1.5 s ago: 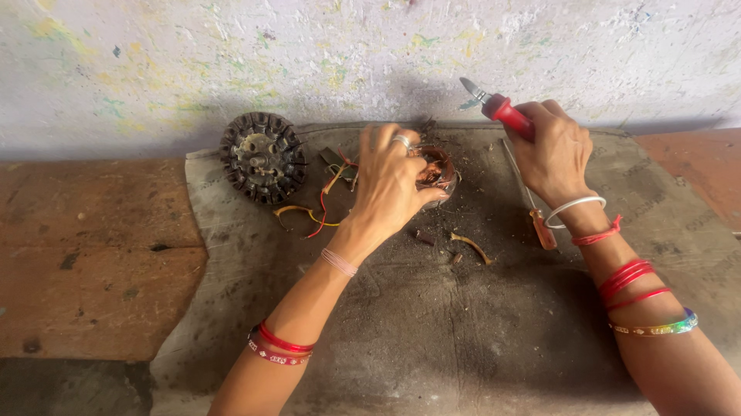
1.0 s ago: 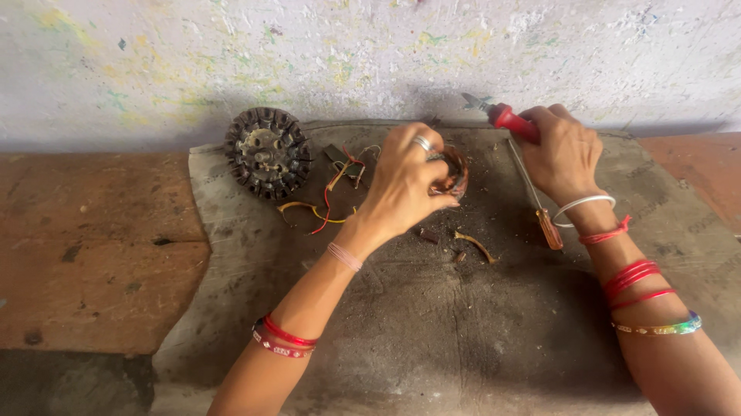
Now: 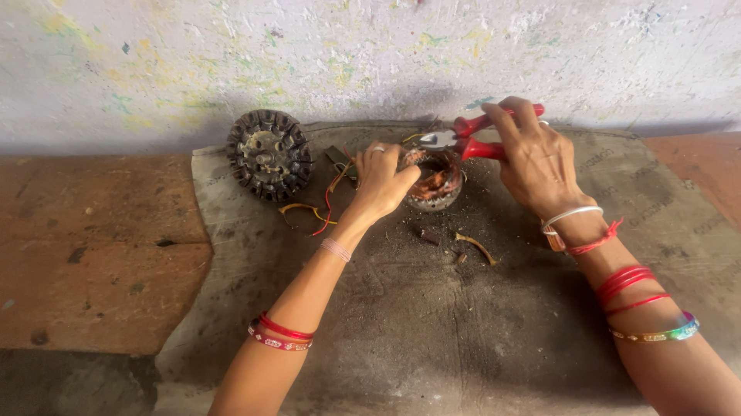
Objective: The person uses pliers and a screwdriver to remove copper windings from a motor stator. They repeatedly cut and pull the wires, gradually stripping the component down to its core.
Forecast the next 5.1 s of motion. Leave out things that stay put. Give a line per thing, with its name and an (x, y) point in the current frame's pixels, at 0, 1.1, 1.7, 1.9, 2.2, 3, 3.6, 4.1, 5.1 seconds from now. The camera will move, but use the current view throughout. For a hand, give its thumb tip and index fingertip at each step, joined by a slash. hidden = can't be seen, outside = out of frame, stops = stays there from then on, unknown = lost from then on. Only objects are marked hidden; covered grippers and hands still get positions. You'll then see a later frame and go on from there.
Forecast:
red-handled pliers: (477, 136) (461, 151) (466, 144) (466, 147) (465, 142) (451, 146) (442, 168) (513, 130) (519, 121)
small stator with copper windings: (434, 180) (407, 170) (398, 164) (401, 165) (393, 150) (395, 153) (392, 158) (403, 162) (406, 164)
left hand: (416, 173)/(404, 166) (392, 156)/(394, 127) (399, 165)/(391, 119) (402, 170)/(397, 124) (409, 170)/(387, 116) (382, 129)/(392, 123) (376, 120)/(391, 122) (390, 125)/(399, 123) (373, 118)/(385, 114)
right hand: (505, 148)/(490, 106) (486, 168)/(469, 129) (491, 163)/(476, 127) (493, 165)/(474, 127) (489, 162)/(479, 121) (460, 164)/(454, 155) (464, 177)/(444, 158) (493, 143)/(475, 133) (505, 134)/(486, 135)

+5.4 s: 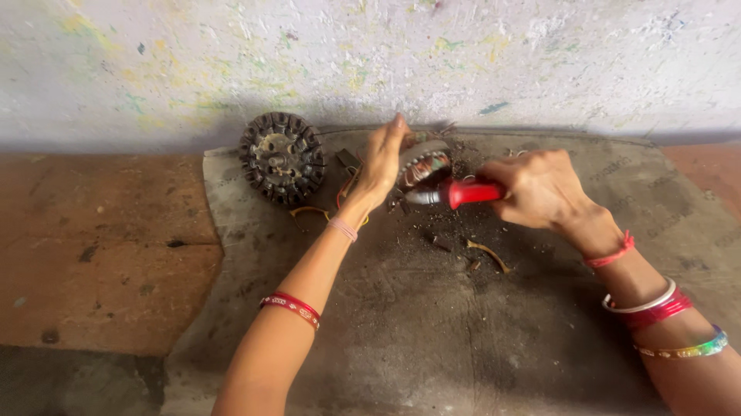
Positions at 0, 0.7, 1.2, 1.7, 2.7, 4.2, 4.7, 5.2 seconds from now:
red-handled pliers: (465, 193) (522, 136) (517, 155) (481, 164) (490, 151) (565, 117) (487, 166) (549, 125)
small stator with copper windings: (424, 164) (429, 171) (427, 173) (424, 179) (435, 174) (439, 172) stops
left hand: (393, 122)/(407, 151) (402, 120)/(417, 148) (402, 123)/(411, 152) (402, 123)/(412, 151) (422, 112)/(438, 138) (422, 115)/(433, 142) (433, 111)/(430, 144) (427, 113)/(423, 144)
right hand: (498, 179)/(485, 178) (500, 160)/(487, 159) (500, 167)/(468, 161) (493, 156)/(483, 148) (498, 139)/(494, 133) (539, 114)/(550, 101) (515, 135)/(509, 134) (534, 144)/(515, 129)

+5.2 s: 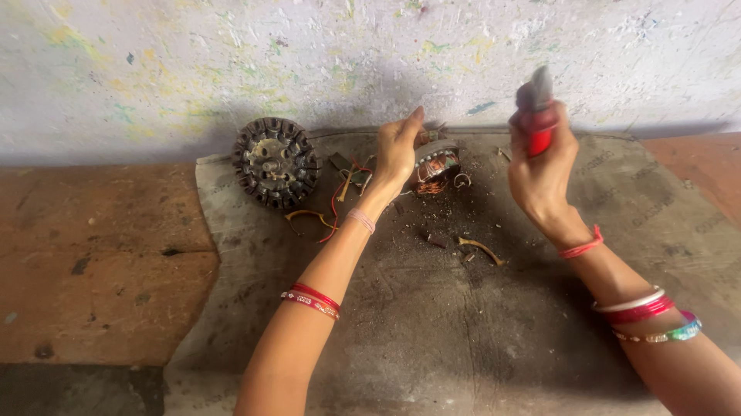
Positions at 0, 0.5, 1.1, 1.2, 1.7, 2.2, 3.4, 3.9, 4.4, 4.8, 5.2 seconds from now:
red-handled pliers: (536, 118) (479, 163) (468, 165) (471, 158) (570, 112) (484, 168) (517, 121) (474, 161) (557, 107) (478, 154) (474, 155)
small stator with copper windings: (437, 168) (432, 164) (419, 172) (421, 168) (445, 166) (438, 165) stops
left hand: (419, 111)/(415, 141) (413, 106)/(424, 138) (411, 142)/(408, 150) (409, 147)/(416, 150) (432, 120)/(436, 136) (419, 114)/(435, 131) (421, 113)/(436, 124) (421, 115)/(437, 125) (419, 116)/(434, 127) (421, 116)/(437, 129) (415, 119)/(433, 132)
right hand: (522, 136)/(505, 123) (512, 136)/(498, 129) (492, 159)/(482, 142) (494, 160)/(487, 144) (545, 116)/(545, 101) (517, 142)/(501, 133) (531, 125)/(520, 114) (509, 130)/(495, 128) (527, 110)/(531, 108) (505, 130)/(498, 119) (511, 140)/(494, 139)

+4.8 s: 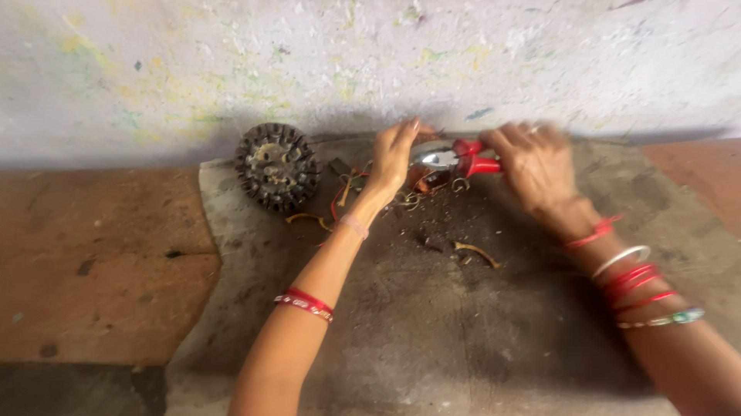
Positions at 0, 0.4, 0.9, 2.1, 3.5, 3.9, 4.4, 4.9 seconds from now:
red-handled pliers: (472, 157) (469, 158) (485, 142) (473, 148) (475, 162) stops
small stator with copper windings: (433, 170) (429, 169) (419, 171) (409, 151) stops
left hand: (416, 121)/(433, 134) (410, 124)/(429, 137) (425, 147)/(419, 138) (411, 165)/(404, 122) (416, 176)/(419, 135) (420, 173)/(420, 132) (419, 178)/(420, 138) (417, 172)/(415, 131)
right hand: (498, 133)/(490, 123) (505, 143)/(488, 142) (487, 155)/(499, 142) (495, 172)/(495, 129) (481, 178)/(477, 142) (506, 173)/(492, 143) (492, 167)/(504, 156) (492, 181)/(490, 159)

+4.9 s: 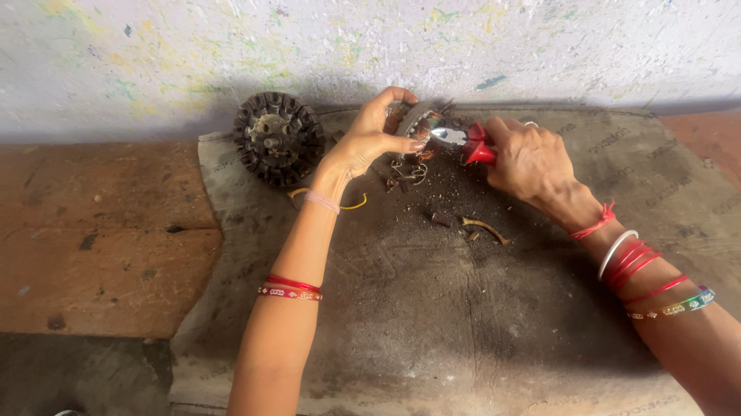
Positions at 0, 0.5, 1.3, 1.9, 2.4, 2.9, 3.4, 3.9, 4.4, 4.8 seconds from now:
red-handled pliers: (478, 143) (499, 125) (486, 131) (483, 134) (485, 131) (488, 126) (489, 125) (487, 126) (487, 132) (487, 136)
left hand: (418, 149)/(417, 105) (418, 147)/(417, 105) (423, 119)/(417, 104) (433, 130)/(419, 102) (423, 122)/(415, 97) (422, 127)/(414, 95) (428, 120)/(413, 96) (427, 115)/(415, 97) (432, 114)/(418, 98) (435, 116)/(420, 100)
right hand: (497, 160)/(495, 136) (495, 129)/(506, 126) (496, 145)/(500, 132) (494, 150)/(490, 122) (507, 153)/(496, 105) (493, 149)/(498, 103) (497, 147)/(504, 102) (507, 140)/(508, 103) (518, 146)/(519, 119) (508, 136)/(514, 120)

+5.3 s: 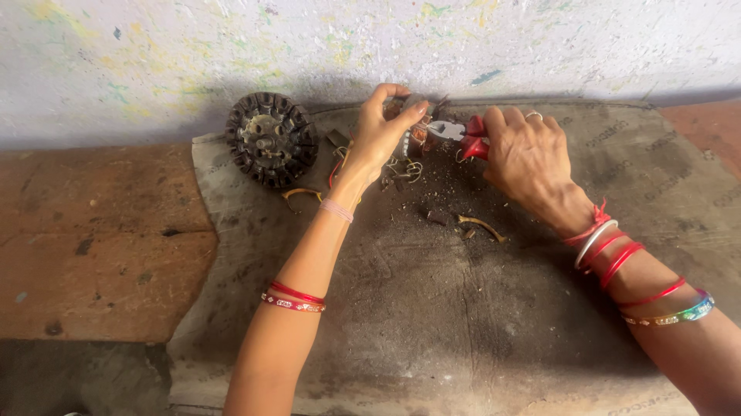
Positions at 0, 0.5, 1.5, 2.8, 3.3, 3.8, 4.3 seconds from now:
red-handled pliers: (475, 138) (474, 142) (481, 133) (479, 127) (484, 122) (478, 126) (479, 125)
small stator with copper windings: (412, 126) (412, 130) (424, 140) (409, 133) (416, 133) stops
left hand: (423, 108)/(410, 98) (425, 114)/(416, 101) (425, 110)/(419, 110) (413, 105)/(405, 100) (421, 109)/(412, 100) stops
right hand: (485, 147)/(489, 127) (478, 147)/(484, 134) (473, 131)/(500, 121) (495, 142)/(494, 100) (493, 142)/(499, 100) (485, 144)/(493, 101) (497, 143)/(495, 91)

